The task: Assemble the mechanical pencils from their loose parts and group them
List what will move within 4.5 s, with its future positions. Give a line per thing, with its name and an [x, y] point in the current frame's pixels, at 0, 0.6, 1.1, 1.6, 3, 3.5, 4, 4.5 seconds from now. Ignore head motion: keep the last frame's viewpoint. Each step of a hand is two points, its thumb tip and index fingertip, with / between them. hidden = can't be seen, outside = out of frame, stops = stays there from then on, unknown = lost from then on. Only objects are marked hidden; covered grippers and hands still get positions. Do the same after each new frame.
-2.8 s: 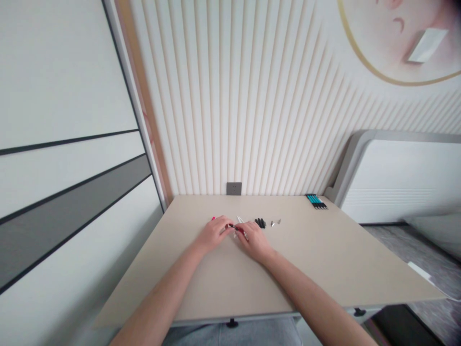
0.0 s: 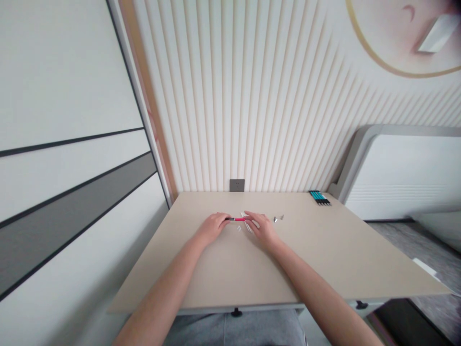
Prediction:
red pencil barrel: [237, 219] [233, 216] [233, 218] [228, 212] [230, 212] [230, 213] [236, 221] [231, 215]
left hand: [230, 221]/[233, 220] [228, 219]/[230, 218] [228, 220]/[230, 218] [223, 214]/[224, 214] [223, 215]/[226, 215] [223, 215]/[225, 214] [230, 222]/[232, 221] [226, 217]/[228, 217]
right hand: [248, 221]/[244, 214] [253, 224]/[253, 227] [256, 224]/[256, 228] [259, 217]/[258, 219] [260, 218]/[259, 221] [258, 216]/[258, 219] [249, 222]/[247, 222] [264, 211]/[260, 208]

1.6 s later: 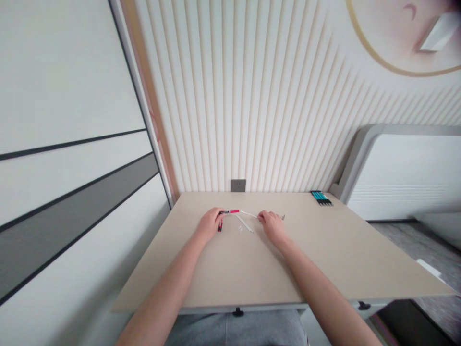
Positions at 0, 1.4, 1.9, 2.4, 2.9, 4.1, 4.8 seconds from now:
red pencil barrel: [230, 211] [231, 212] [231, 213] [238, 221] [233, 215] stops
left hand: [224, 214]/[226, 214] [225, 215]/[227, 215] [225, 215]/[227, 214] [231, 221]/[233, 221] [228, 217]/[229, 217] stops
right hand: [260, 217]/[259, 219] [261, 218]/[261, 221] [260, 216]/[259, 219] [250, 221]/[248, 222] [265, 211]/[261, 208] [273, 219]/[270, 217] [270, 215]/[270, 216]

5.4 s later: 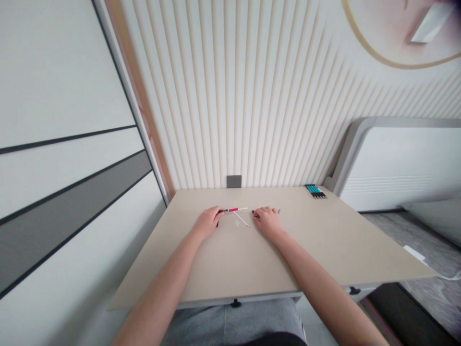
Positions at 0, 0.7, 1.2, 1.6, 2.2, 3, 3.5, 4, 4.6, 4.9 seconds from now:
white inner pencil tube: [243, 209] [243, 205] [241, 200] [243, 202] [244, 201] [237, 195] [238, 197] [238, 197] stops
black pencil grip: [255, 213] [244, 217] [246, 214] [241, 215] [237, 220] [234, 216] [235, 217] [235, 218] stops
left hand: [224, 213]/[226, 212] [224, 214]/[226, 212] [223, 213]/[226, 209] [223, 217]/[233, 210] [228, 221]/[236, 219] [231, 220]/[232, 218] [231, 221]/[232, 218] stops
right hand: [256, 217]/[256, 218] [250, 217]/[248, 216] [251, 212]/[250, 212] [247, 214]/[247, 214] [243, 219]/[241, 219] [247, 214]/[245, 214] [245, 216]/[243, 217] [249, 215]/[247, 216] [252, 217]/[251, 219] [239, 225]/[237, 225]

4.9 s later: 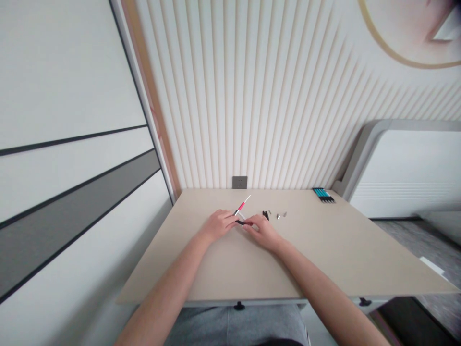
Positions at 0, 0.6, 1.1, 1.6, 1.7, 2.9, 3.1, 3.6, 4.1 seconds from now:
red pencil barrel: [239, 209] [236, 204] [229, 205] [232, 207] [234, 208] [233, 211] [233, 211] [235, 214] [239, 215]
white inner pencil tube: [248, 199] [246, 195] [236, 196] [243, 199] [245, 201] [245, 207] [246, 211] [246, 212] [251, 215]
black pencil grip: [242, 222] [258, 204] [263, 203] [263, 202] [263, 203] [262, 218] [262, 218] [259, 217] [251, 217]
left hand: [238, 224]/[238, 222] [230, 214]/[237, 207] [228, 211]/[230, 207] [229, 214]/[234, 208] [229, 214]/[234, 207] [233, 215]/[237, 208] [232, 215]/[234, 213] [235, 217]/[234, 214] [239, 219]/[239, 217]
right hand: [245, 226]/[243, 226] [261, 208]/[258, 206] [265, 205]/[261, 205] [266, 205]/[264, 197] [266, 205]/[264, 196] [263, 220]/[259, 216] [263, 220]/[259, 216] [263, 221]/[257, 216] [248, 220]/[247, 216]

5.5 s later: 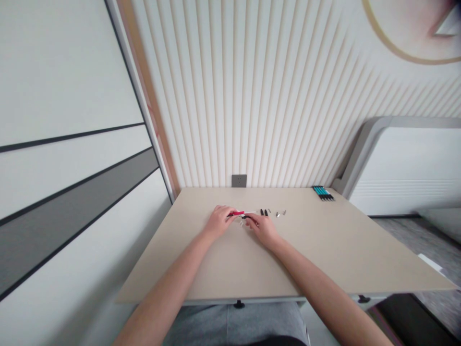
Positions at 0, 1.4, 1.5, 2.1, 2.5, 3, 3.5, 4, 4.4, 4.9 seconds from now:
black pencil grip: [247, 217] [255, 214] [255, 214] [255, 214] [253, 216] [251, 216] [252, 217] [250, 219] [251, 221] [257, 215]
right hand: [248, 220]/[242, 217] [255, 216]/[252, 214] [255, 217]/[251, 214] [256, 216]/[253, 214] [253, 218]/[250, 216] [251, 218]/[248, 216] [250, 219]/[248, 217] [248, 221]/[244, 220] [247, 223]/[243, 222] [253, 216]/[250, 216]

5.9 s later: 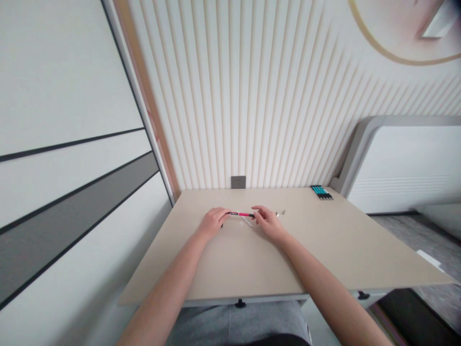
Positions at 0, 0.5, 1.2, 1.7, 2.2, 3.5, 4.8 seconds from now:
black pencil grip: [252, 216] [253, 213] [251, 211] [251, 213] [251, 210] [247, 208] [248, 208]
silver pencil tip: hidden hidden hidden hidden hidden [275, 208] [260, 207]
right hand: [255, 213]/[251, 211] [257, 210]/[253, 214] [256, 213]/[255, 214] [256, 213]/[254, 215] [255, 213]/[253, 213] [270, 207]/[266, 204] [261, 209]/[260, 207]

